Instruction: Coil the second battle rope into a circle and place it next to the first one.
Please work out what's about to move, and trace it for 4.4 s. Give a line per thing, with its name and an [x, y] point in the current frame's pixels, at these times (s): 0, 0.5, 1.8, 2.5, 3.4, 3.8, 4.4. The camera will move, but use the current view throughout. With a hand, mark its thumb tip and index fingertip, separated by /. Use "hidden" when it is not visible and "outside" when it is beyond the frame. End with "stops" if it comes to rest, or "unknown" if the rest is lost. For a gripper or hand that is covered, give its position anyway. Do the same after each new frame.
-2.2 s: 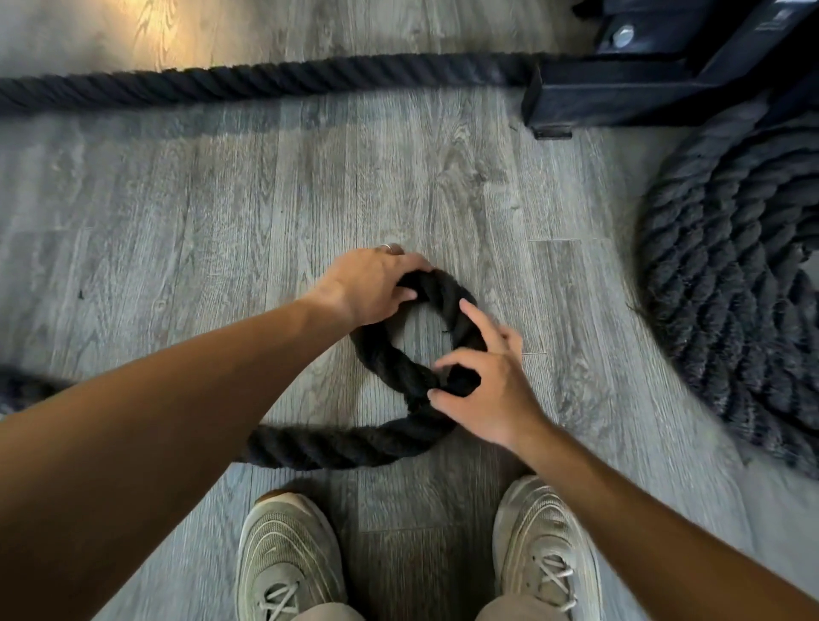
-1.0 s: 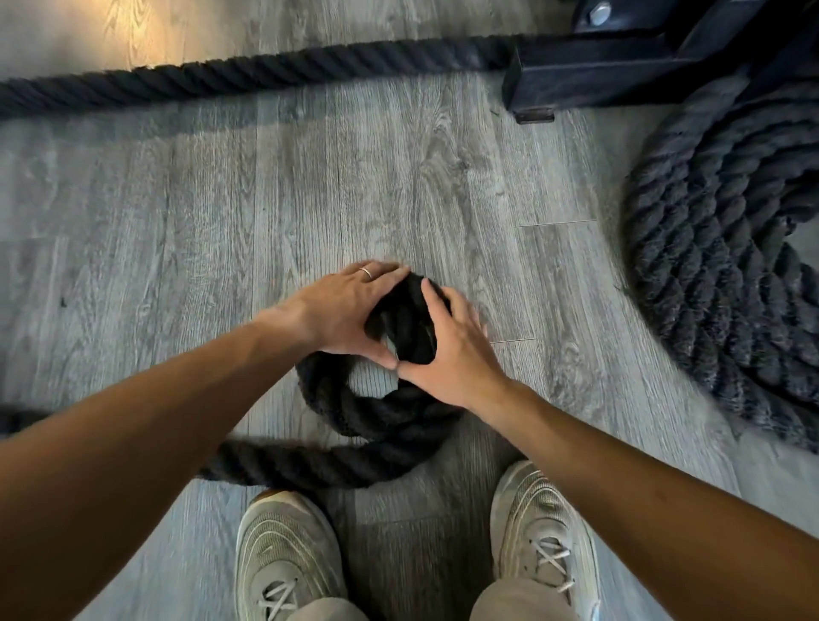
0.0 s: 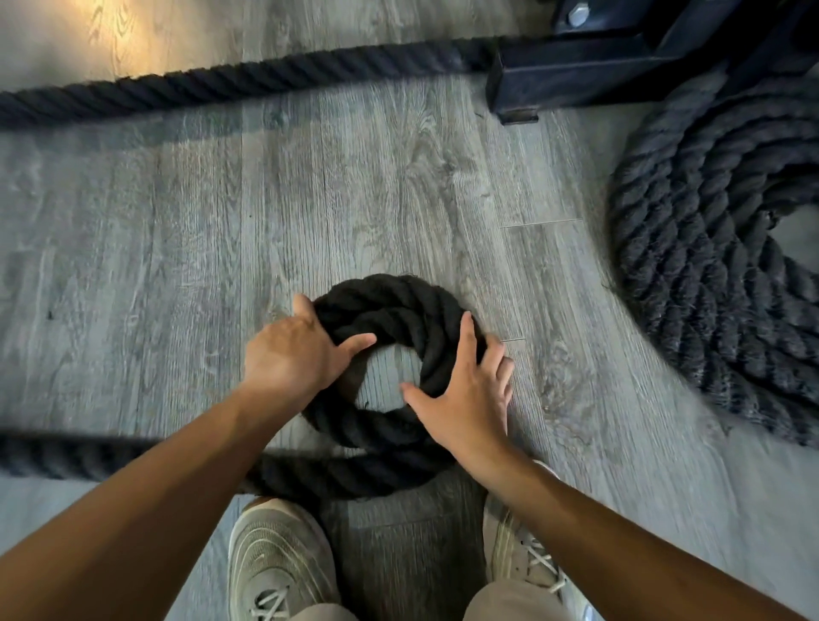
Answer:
black battle rope: [379, 428] [387, 410] [393, 374] [387, 378] [375, 389] [380, 388] [385, 398]
left hand: [375, 330]/[299, 312] [381, 311]/[341, 253] [362, 290]/[307, 268] [339, 337]/[291, 403] [327, 337]/[270, 315] [341, 279]/[298, 238] [316, 321]/[245, 314]
right hand: [403, 380]/[472, 311] [406, 330]/[414, 241] [438, 364]/[518, 325] [434, 290]/[489, 249] [423, 288]/[468, 234] [438, 359]/[511, 321] [435, 283]/[449, 246]

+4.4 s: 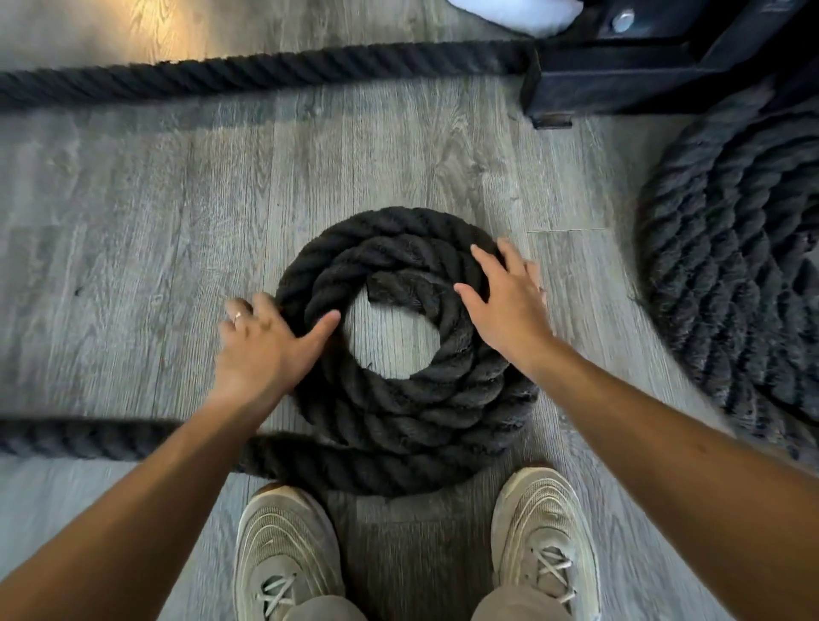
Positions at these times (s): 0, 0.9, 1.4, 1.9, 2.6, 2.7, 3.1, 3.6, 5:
black battle rope: [401, 394] [393, 389] [397, 385] [403, 380] [393, 370] [386, 365] [384, 331] [383, 326] [376, 348]
left hand: [337, 312]/[267, 301] [331, 341]/[280, 309] [347, 301]/[341, 257] [388, 371]/[323, 327] [305, 268]/[281, 238] [298, 291]/[260, 269] [275, 308]/[230, 304] [265, 310]/[236, 287] [236, 291]/[218, 277]
right hand: [458, 283]/[474, 247] [456, 269]/[455, 232] [449, 369]/[496, 328] [468, 263]/[470, 224] [457, 354]/[470, 305] [467, 321]/[467, 273] [473, 308]/[516, 267] [497, 287]/[525, 273] [457, 373]/[521, 347]

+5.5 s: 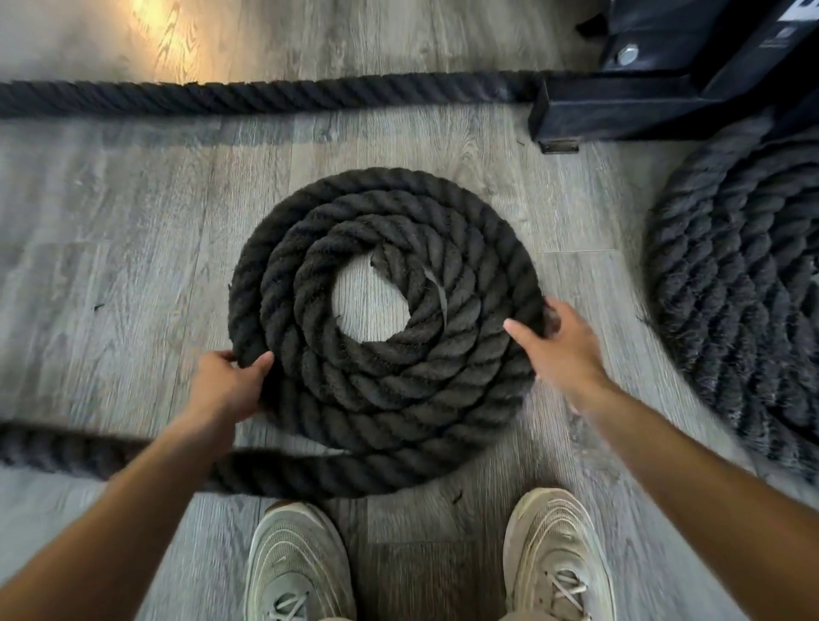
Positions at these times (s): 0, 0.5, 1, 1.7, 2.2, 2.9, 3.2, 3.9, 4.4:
black battle rope: [385, 356] [392, 356] [385, 341] [389, 335] [386, 329] [386, 328] [391, 327] [379, 304] [381, 301]
left hand: [275, 351]/[259, 357] [249, 280]/[232, 285] [285, 354]/[275, 369] [259, 305]/[232, 271] [272, 323]/[216, 308] [316, 393]/[281, 344] [258, 291]/[233, 260] [318, 381]/[277, 366] [266, 303]/[239, 277]
right hand: [502, 315]/[534, 297] [483, 398]/[546, 359] [515, 295]/[539, 274] [482, 367]/[541, 334] [489, 332]/[545, 308] [529, 289]/[545, 282] [486, 364]/[543, 336] [512, 281]/[552, 257] [486, 370]/[544, 349]

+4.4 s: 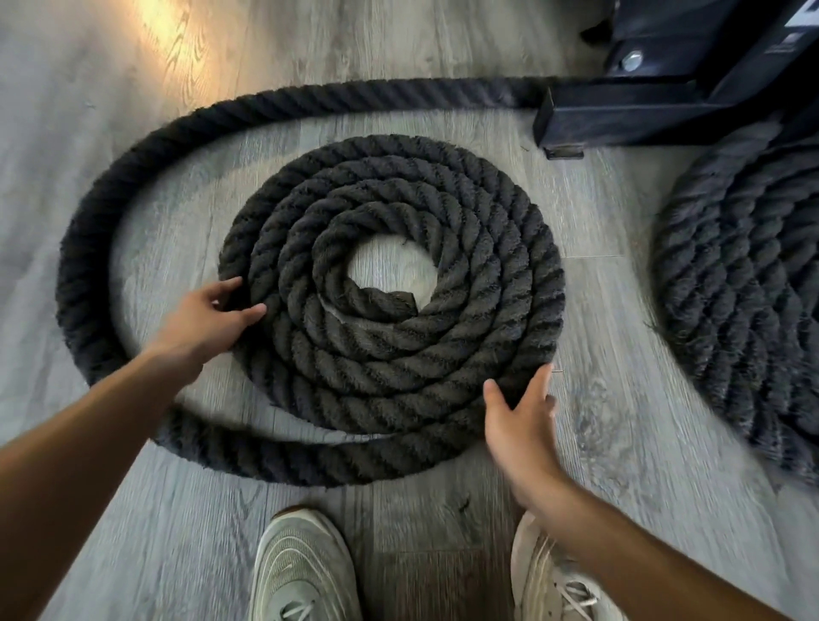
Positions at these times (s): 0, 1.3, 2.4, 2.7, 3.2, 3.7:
black battle rope: [388, 307] [373, 315] [439, 292] [462, 291] [469, 301] [498, 313]
left hand: [273, 309]/[247, 283] [312, 378]/[267, 370] [463, 303]/[425, 288] [468, 306]/[449, 273] [455, 309]/[437, 291] [488, 322]/[461, 309]
right hand: [493, 377]/[552, 355] [507, 291]/[550, 283] [579, 327]/[618, 289] [590, 324]/[643, 315] [604, 347]/[650, 325] [637, 338]/[675, 312]

